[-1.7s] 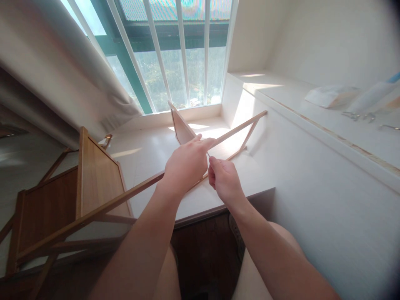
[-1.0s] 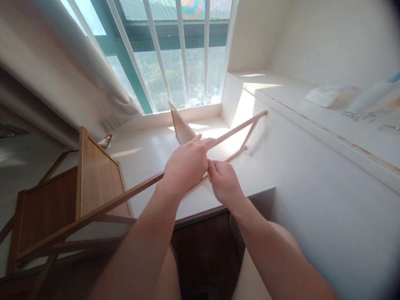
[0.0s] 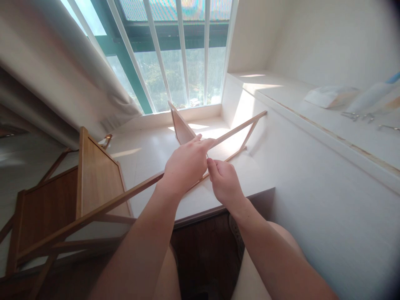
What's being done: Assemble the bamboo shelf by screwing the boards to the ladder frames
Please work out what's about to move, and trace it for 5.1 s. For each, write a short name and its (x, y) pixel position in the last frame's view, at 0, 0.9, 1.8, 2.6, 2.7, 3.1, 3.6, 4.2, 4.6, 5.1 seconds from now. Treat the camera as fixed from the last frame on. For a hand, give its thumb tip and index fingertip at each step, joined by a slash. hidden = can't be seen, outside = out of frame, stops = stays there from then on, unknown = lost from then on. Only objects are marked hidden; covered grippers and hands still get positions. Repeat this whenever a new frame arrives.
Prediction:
right hand: (208, 158)/(213, 178) (209, 156)/(214, 175) (210, 155)/(214, 175) (211, 156)/(220, 172) (210, 156)/(218, 173) (210, 156)/(214, 178) (207, 158)/(212, 176) (211, 156)/(220, 172) (210, 157)/(216, 175) (208, 159)/(212, 175)

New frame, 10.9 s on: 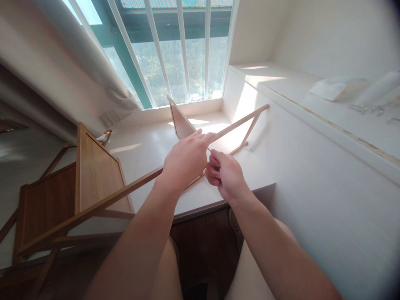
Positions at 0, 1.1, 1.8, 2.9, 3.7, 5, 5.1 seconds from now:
right hand: (210, 150)/(220, 166) (209, 151)/(212, 170) (210, 151)/(220, 168) (209, 151)/(213, 170) (210, 152)/(220, 168) stops

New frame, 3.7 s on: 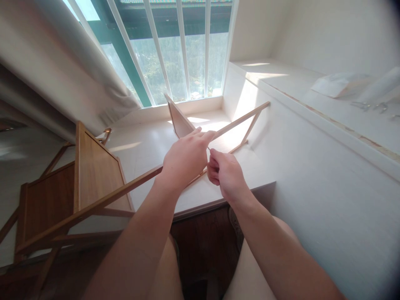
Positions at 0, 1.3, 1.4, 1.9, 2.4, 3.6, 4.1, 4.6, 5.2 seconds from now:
right hand: (210, 150)/(220, 166) (210, 148)/(221, 164) (210, 149)/(221, 165) (209, 148)/(214, 169) (207, 153)/(210, 170) (208, 151)/(211, 168) (208, 149)/(211, 168) (209, 147)/(216, 165) (210, 148)/(219, 166)

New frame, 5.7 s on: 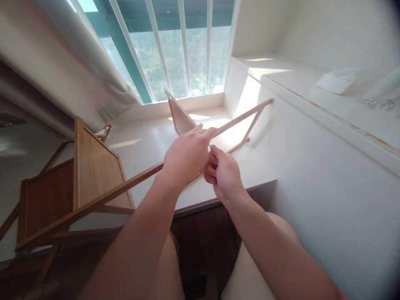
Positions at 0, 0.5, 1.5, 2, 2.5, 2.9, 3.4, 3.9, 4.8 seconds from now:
right hand: (210, 146)/(219, 164) (211, 146)/(220, 164) (211, 147)/(220, 165) (214, 144)/(218, 165) (218, 144)/(219, 165) (221, 145)/(217, 166) (219, 147)/(216, 164) stops

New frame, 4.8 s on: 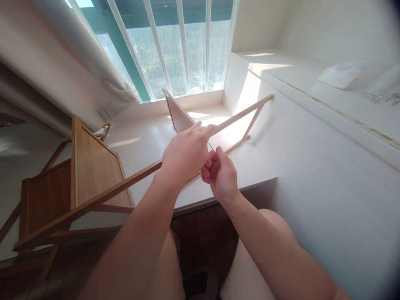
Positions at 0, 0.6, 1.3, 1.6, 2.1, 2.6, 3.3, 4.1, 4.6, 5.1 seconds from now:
right hand: (219, 146)/(211, 166) (215, 148)/(214, 165) (213, 150)/(219, 168) (213, 150)/(215, 169) (212, 151)/(215, 170) (212, 151)/(215, 168) (211, 149)/(217, 167) (215, 147)/(223, 164) (213, 150)/(221, 166) (210, 149)/(215, 169)

